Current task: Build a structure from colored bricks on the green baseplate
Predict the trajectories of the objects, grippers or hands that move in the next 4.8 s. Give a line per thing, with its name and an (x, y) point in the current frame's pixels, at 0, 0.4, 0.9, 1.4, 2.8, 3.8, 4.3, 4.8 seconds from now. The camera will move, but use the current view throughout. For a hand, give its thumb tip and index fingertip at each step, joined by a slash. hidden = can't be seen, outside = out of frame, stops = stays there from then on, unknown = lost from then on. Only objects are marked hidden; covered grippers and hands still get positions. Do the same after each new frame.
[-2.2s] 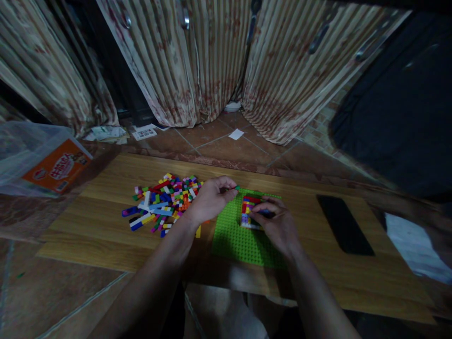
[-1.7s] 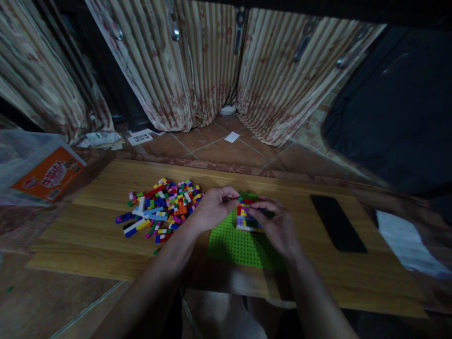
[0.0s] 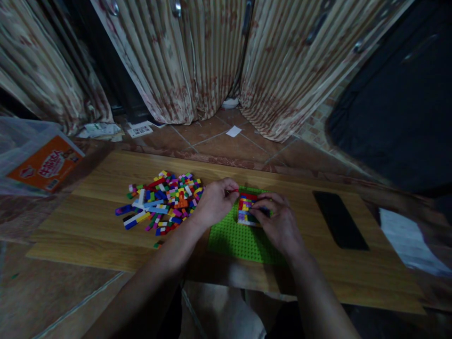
left hand: (237, 194)/(241, 193) (240, 197)/(243, 196) (246, 201)/(251, 199) (255, 207)/(256, 194) (238, 208)/(243, 206) (200, 188)/(208, 182) (201, 189)/(205, 189) (249, 202)/(251, 200)
right hand: (252, 208)/(252, 209) (252, 208)/(249, 211) (256, 203)/(252, 198) (257, 208)/(250, 200) (243, 212)/(240, 209) (245, 208)/(244, 209) (247, 206)/(244, 207) (253, 202)/(250, 198)

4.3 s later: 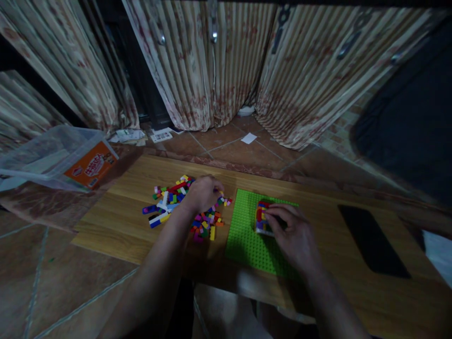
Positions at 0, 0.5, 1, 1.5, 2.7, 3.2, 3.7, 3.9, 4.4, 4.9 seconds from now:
small yellow brick: hidden (272, 207) (280, 210) (272, 218) hidden hidden hidden hidden hidden hidden
small purple brick: hidden hidden hidden hidden hidden hidden hidden hidden (269, 206) (285, 215)
left hand: (220, 194)/(224, 194) (270, 211)/(272, 208) (266, 205)/(269, 206) (258, 203)/(262, 205) (224, 180)/(224, 181) (214, 194)/(221, 190) (211, 189)/(217, 191) (215, 187)/(220, 189) (270, 210)/(269, 202) (286, 218)/(285, 204)
right hand: (267, 214)/(264, 215) (274, 211)/(271, 207) (284, 212)/(280, 211) (275, 220)/(273, 219) (274, 217)/(272, 218) (275, 215)/(273, 215) (277, 213)/(275, 213) (281, 213)/(276, 214) (274, 212)/(268, 206) (290, 218)/(284, 214)

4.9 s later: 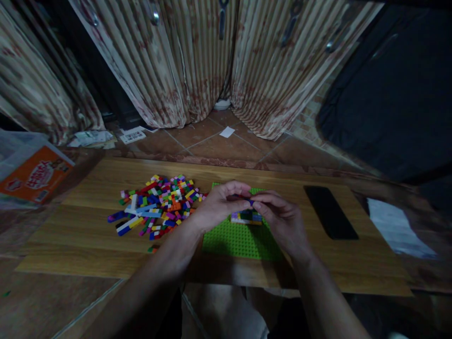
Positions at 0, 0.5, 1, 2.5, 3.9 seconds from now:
left hand: (252, 205)/(252, 192) (229, 196)/(232, 194) (233, 208)/(235, 205) (235, 208)/(235, 207) (239, 212)/(234, 207)
right hand: (255, 205)/(250, 202) (260, 210)/(258, 209) (240, 210)/(237, 209) (241, 209)/(240, 211) (242, 208)/(241, 208)

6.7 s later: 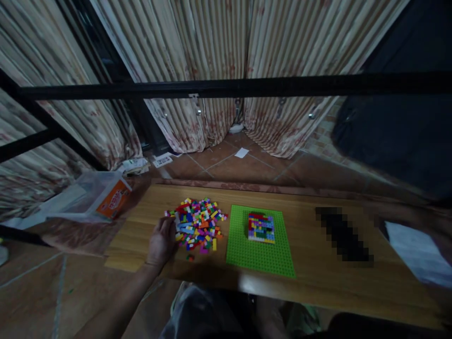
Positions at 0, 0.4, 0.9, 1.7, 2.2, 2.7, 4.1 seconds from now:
long yellow brick: (215, 244) (215, 244) (216, 244) (278, 244) (270, 231) stops
right hand: (242, 291)/(241, 279) (219, 261)/(214, 257) (220, 249)/(213, 243) (280, 247)/(277, 243) (274, 233)/(270, 231) (271, 229)/(272, 227) (208, 264)/(201, 262)

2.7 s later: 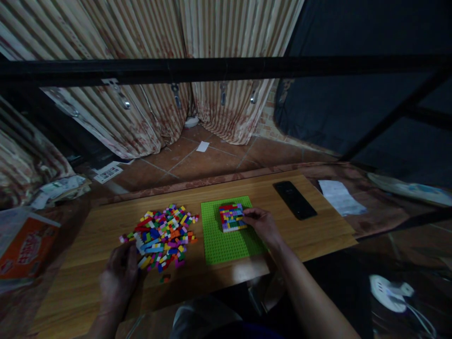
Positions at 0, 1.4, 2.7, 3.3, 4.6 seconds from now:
green and orange brick piece: (165, 279) (165, 279) hidden (201, 245) hidden
right hand: (241, 217)/(242, 215) (186, 279)/(177, 281) (206, 250)/(197, 251) (205, 247)/(201, 249) (234, 221)/(228, 222)

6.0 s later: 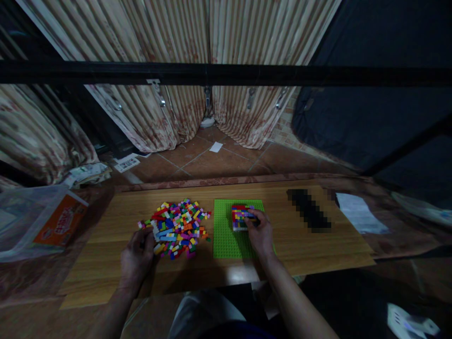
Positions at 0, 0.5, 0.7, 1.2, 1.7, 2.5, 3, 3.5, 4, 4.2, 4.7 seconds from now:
small dark green brick: (208, 239) (208, 239) (208, 239) (221, 234) (234, 228) (244, 219) hidden hidden hidden hidden hidden
right hand: (247, 218)/(248, 211) (253, 225)/(250, 221) (220, 243)/(213, 240) (210, 243)/(204, 239) (237, 231)/(231, 229) (247, 221)/(244, 219) (245, 220)/(244, 218) (250, 222)/(249, 217) (206, 246)/(201, 246) (194, 244)/(192, 241) (196, 241)/(192, 244)

